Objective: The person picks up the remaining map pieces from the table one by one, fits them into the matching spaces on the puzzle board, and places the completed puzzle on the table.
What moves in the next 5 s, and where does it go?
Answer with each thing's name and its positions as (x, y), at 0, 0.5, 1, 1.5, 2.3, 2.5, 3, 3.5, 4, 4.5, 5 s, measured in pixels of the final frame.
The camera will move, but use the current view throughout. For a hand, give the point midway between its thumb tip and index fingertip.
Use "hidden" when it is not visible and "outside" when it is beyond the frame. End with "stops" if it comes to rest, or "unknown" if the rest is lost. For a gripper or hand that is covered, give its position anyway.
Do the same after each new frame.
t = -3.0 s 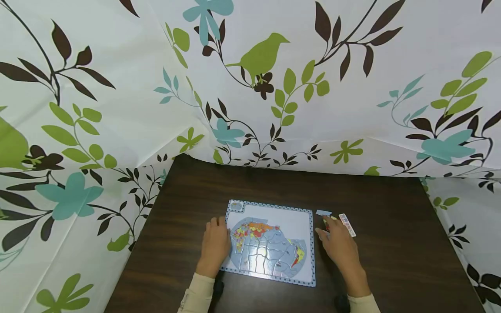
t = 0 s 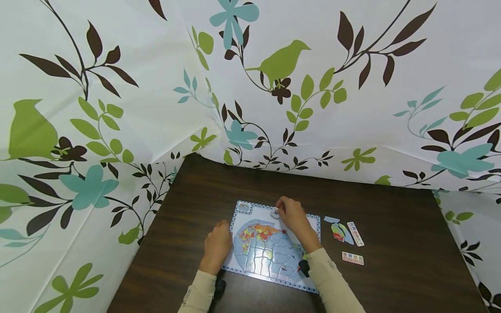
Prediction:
small white compass puzzle piece: (276, 213) (265, 212) (261, 212) stops
long white title puzzle piece: (355, 234) (355, 234) (355, 234) (355, 234) (355, 234) (355, 234) (354, 231) (352, 228) (355, 229) (350, 222) (334, 214)
right hand: (275, 211) (263, 211) (258, 212) (255, 214) (282, 210) (295, 210) (336, 215) (354, 226) (357, 228) (350, 220) (338, 207)

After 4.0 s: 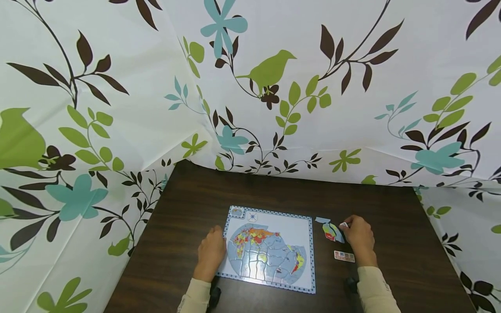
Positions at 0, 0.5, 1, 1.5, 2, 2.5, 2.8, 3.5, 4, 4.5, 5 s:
long white title puzzle piece: (344, 228) (339, 220) (324, 214) (306, 211) (290, 211) (276, 213) (270, 216) stops
right hand: (346, 227) (339, 219) (328, 207) (312, 206) (296, 206) (282, 210) (275, 213) (276, 218) (275, 219) (280, 216) (301, 213)

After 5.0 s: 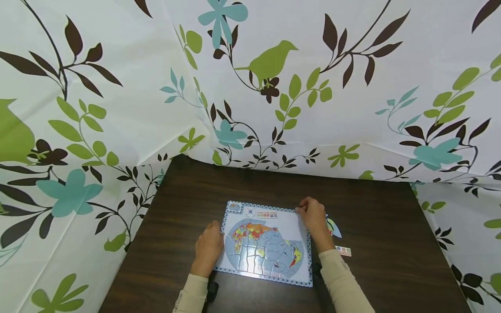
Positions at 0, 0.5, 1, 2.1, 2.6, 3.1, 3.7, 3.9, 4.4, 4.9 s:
short light blue puzzle piece: (319, 215) (319, 215) (320, 214) (314, 211) (299, 211) (288, 212) (274, 217) (272, 220) (270, 223) (270, 223)
right hand: (299, 209) (319, 212) (323, 218) (319, 214) (303, 212) (291, 213) (276, 218) (275, 220) (273, 224) (271, 225)

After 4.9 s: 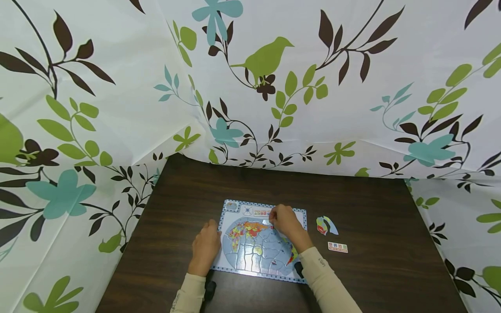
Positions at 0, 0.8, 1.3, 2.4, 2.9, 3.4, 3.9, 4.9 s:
green and red North America puzzle piece: (322, 225) (322, 225) (322, 225) (322, 223) (322, 223) (321, 223) (319, 221) (295, 222)
right hand: (269, 223) (276, 217) (294, 214) (323, 226) (324, 228) (324, 225) (320, 222) (296, 221)

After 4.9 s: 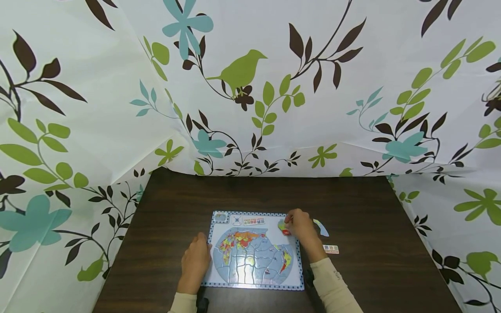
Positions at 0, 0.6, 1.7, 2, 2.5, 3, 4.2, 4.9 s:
green and red North America puzzle piece: (284, 228) (274, 234) (271, 237) stops
right hand: (286, 226) (275, 232) (272, 237) (271, 237) (274, 235) (283, 230) (322, 229) (322, 232)

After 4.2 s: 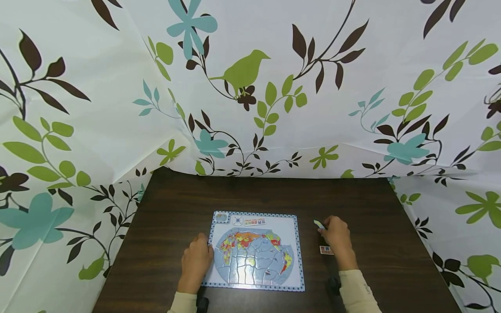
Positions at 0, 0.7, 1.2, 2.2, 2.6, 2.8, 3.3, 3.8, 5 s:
curved blue puzzle piece with green tip: (322, 227) (320, 229) (320, 229) (313, 226) (306, 225) (302, 226) (290, 227) (282, 231) (281, 237)
right hand: (323, 230) (323, 233) (322, 232) (315, 228) (309, 227) (304, 227) (292, 226) (284, 232) (282, 237)

